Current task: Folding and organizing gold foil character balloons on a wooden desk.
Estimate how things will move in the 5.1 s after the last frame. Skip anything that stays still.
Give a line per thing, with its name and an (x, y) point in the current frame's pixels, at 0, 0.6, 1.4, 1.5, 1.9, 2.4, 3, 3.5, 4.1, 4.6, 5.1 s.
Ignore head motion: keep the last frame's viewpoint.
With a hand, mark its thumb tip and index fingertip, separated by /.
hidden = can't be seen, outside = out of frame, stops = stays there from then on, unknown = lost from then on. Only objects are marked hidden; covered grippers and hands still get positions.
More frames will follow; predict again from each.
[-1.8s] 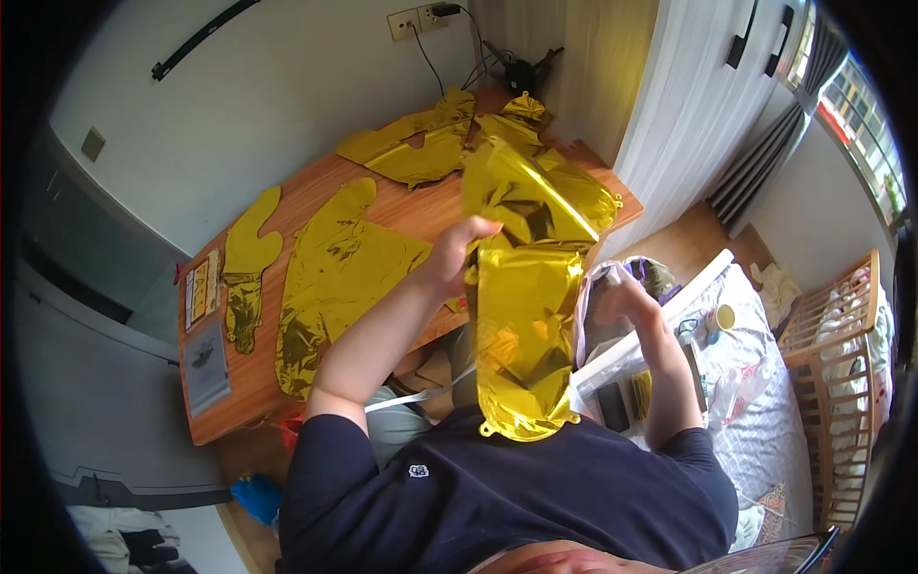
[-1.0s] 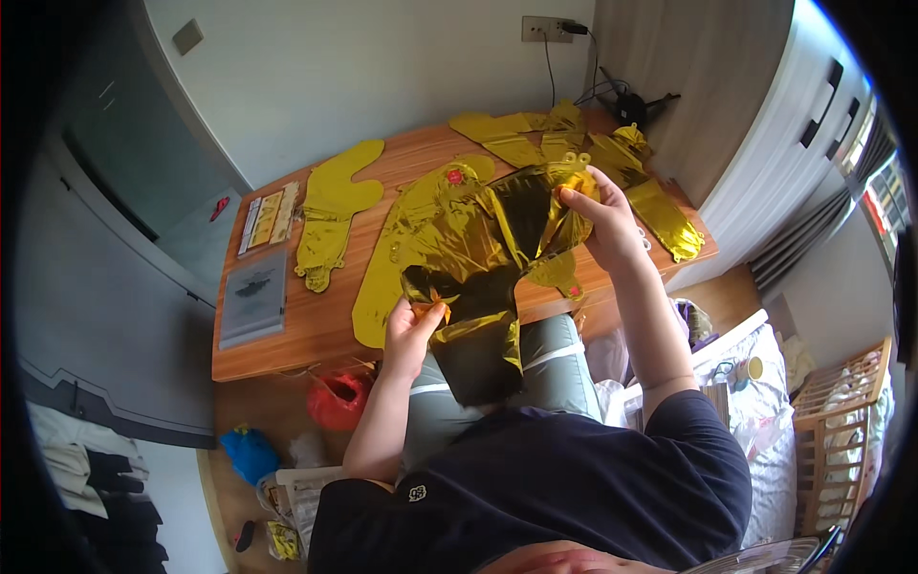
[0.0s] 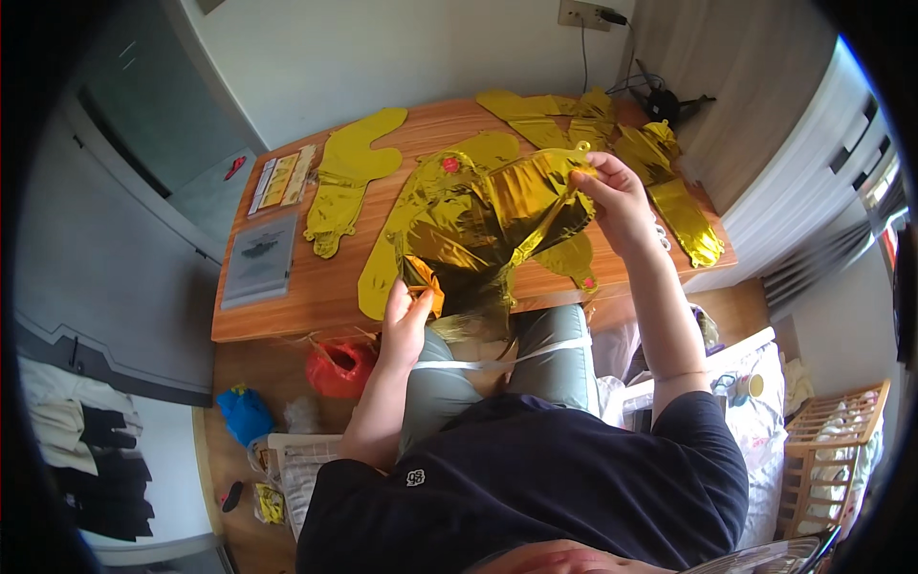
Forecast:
gold foil character balloon with long stem: (485, 237) (456, 190) (471, 214) (471, 216) (476, 218) (477, 220) (477, 221) (474, 222) (472, 222) stops
left hand: (431, 292)/(425, 262) (425, 171)/(429, 155) (436, 193)/(422, 171) (439, 195)/(425, 171) (446, 204)/(435, 176) (445, 206)/(433, 174) (445, 211)/(437, 181) (446, 210)/(438, 179) (431, 190)/(424, 167) (416, 239)/(407, 179) (415, 241)/(405, 181)
right hand: (577, 176)/(577, 163) (533, 96)/(533, 89) (518, 131)/(519, 124) (517, 129)/(519, 122) (516, 128)/(518, 123) (521, 130)/(524, 125) (517, 121)/(527, 120) (526, 212)/(519, 202) stops

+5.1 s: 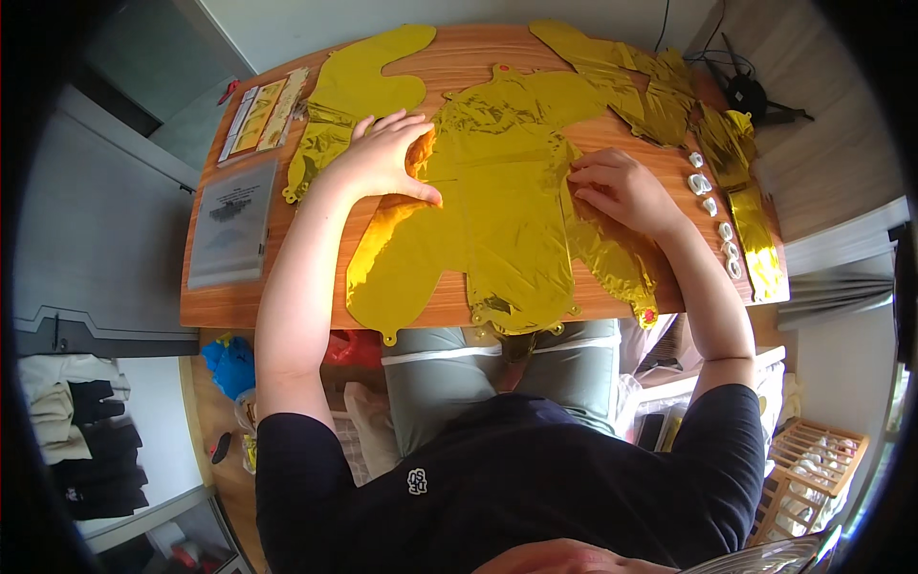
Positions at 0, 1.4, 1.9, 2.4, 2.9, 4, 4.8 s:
left hand: (435, 208)/(426, 122) (482, 201)/(472, 129) (487, 200)/(475, 128) unknown
right hand: (586, 194)/(580, 179) (587, 89)/(600, 78) (574, 80)/(586, 82) (576, 92)/(596, 66) (523, 78)/(544, 36) (508, 95)/(514, 89) (499, 109)/(513, 70)

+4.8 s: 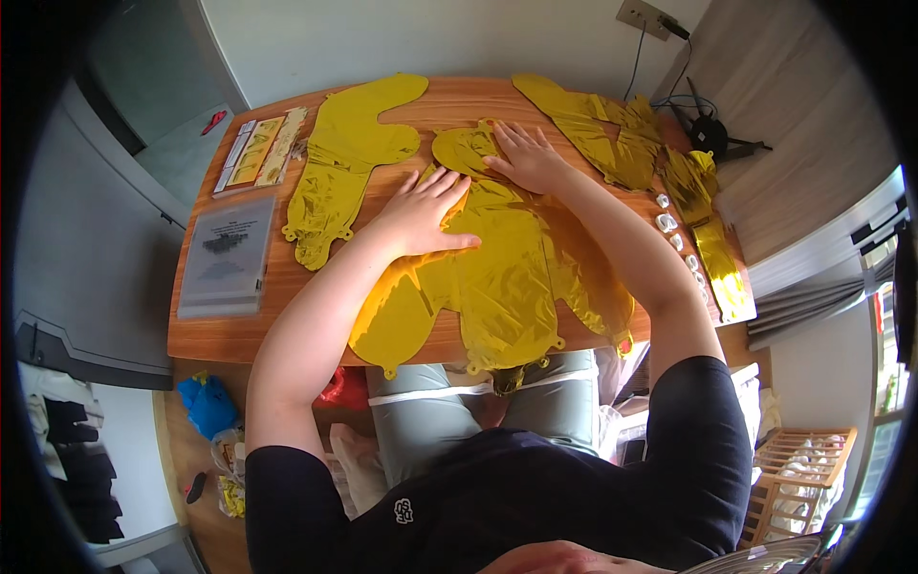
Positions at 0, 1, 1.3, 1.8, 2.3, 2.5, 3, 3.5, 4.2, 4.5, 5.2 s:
gold foil character balloon with long stem: (498, 237) (501, 236) (492, 230) (486, 220) stops
gold foil character balloon with two legs: (427, 277) (563, 245) (508, 274) (502, 263) (497, 268) (494, 270) stops
right hand: (486, 160)/(499, 123) (596, 246)/(590, 244) (542, 262)/(534, 266) (532, 223)/(531, 193) (515, 225)/(519, 187) (505, 230)/(516, 184) (496, 253)/(510, 188) (492, 237)/(511, 181) (495, 245)/(514, 185) (498, 234)/(517, 185) (490, 246)/(512, 185)

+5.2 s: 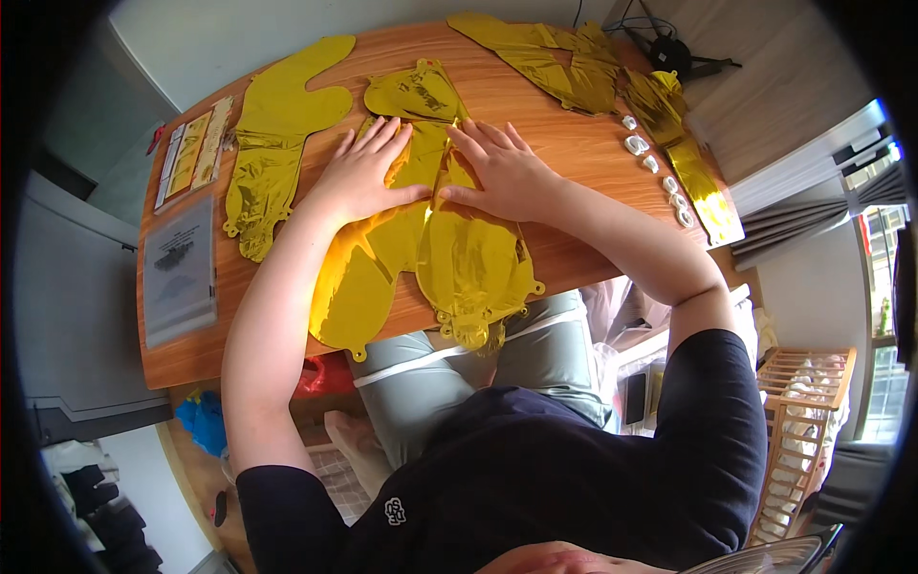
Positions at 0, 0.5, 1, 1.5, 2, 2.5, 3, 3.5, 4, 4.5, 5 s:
gold foil character balloon with long stem: (427, 172) (428, 172) (417, 170) (411, 172) (416, 170) (417, 171) (412, 163) (409, 161) (413, 164) (413, 168) (415, 174)
gold foil character balloon with two legs: (452, 225) (450, 227) (435, 229) (419, 232) (424, 234) (425, 237) (393, 206) (389, 204) (388, 209) (446, 240) (433, 244)
right hand: (443, 195)/(457, 126) (440, 207)/(449, 133) (433, 205)/(443, 132) (428, 203)/(438, 132) (427, 210)/(434, 135) (427, 209)/(440, 132) (448, 204)/(436, 129) (441, 198)/(437, 129) (433, 198)/(440, 131) stops

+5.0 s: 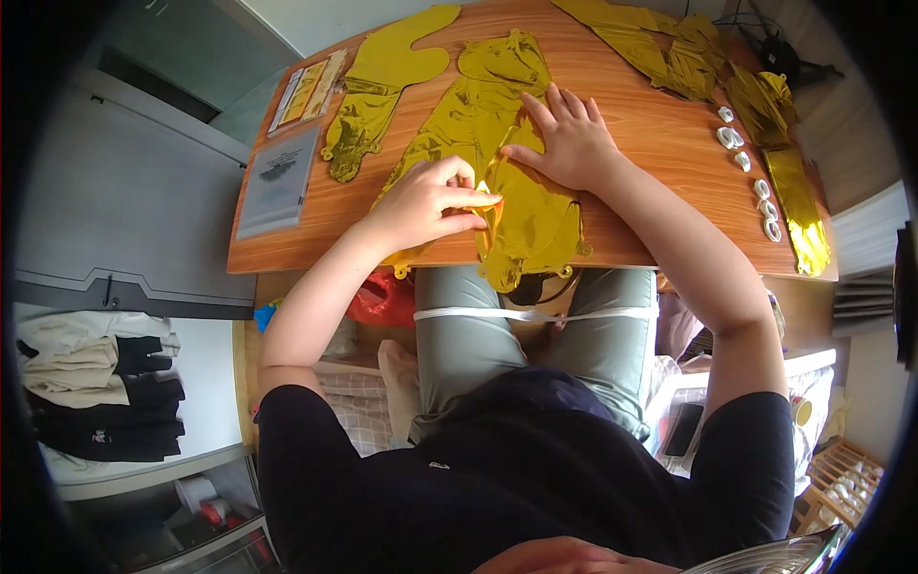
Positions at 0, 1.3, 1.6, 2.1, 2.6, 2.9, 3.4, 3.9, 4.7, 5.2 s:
gold foil character balloon with long stem: (498, 129) (494, 127) (496, 128) (493, 126) (494, 126) (494, 127) (494, 124) (497, 129) (499, 130) (510, 95)
gold foil character balloon with two legs: (502, 194) (509, 199) (514, 196) (519, 202) (518, 196) (516, 197) (516, 198) (495, 196) (472, 174) (528, 191)
left hand: (474, 228)/(495, 202) (486, 215)/(513, 197) (477, 236)/(509, 232) (504, 199)/(511, 193) (504, 228)/(504, 195) (499, 239)/(494, 159) (495, 257)/(501, 151) (465, 203)/(436, 126) (375, 180)/(338, 149) (476, 121)/(481, 86)
right hand: (508, 149)/(531, 90) (507, 147)/(529, 90) (507, 148)/(530, 90) (508, 147)/(528, 90) (507, 147)/(529, 91) (507, 150)/(528, 91) (505, 164)/(529, 91) (504, 168)/(531, 90) (504, 170)/(532, 92) (552, 148)/(529, 94)

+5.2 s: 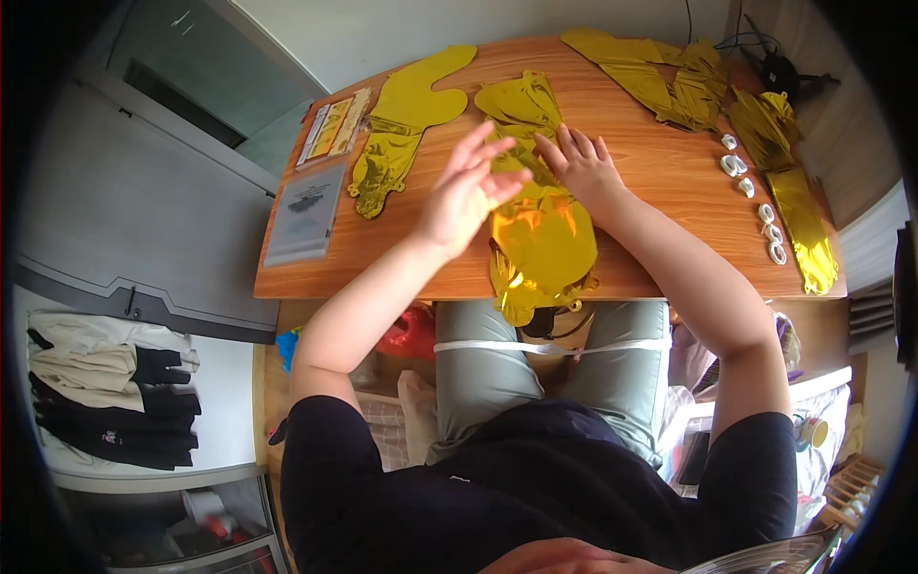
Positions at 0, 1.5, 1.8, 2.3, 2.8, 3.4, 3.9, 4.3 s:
gold foil character balloon with two legs: (542, 230) (559, 215) (553, 218) (547, 239) stops
left hand: (492, 164)/(496, 130) (514, 205)/(517, 158) (520, 212)/(517, 157) (519, 212)/(519, 156) (520, 208)/(522, 156) (507, 216)/(523, 160) (498, 219)/(520, 157) (499, 221)/(518, 152)
right hand: (566, 187)/(542, 135) (572, 165)/(561, 148) (576, 157)/(564, 150) (544, 215)/(522, 206) (532, 249)/(505, 239) (534, 261)/(506, 243) (527, 266)/(502, 245) (525, 267)/(501, 247)

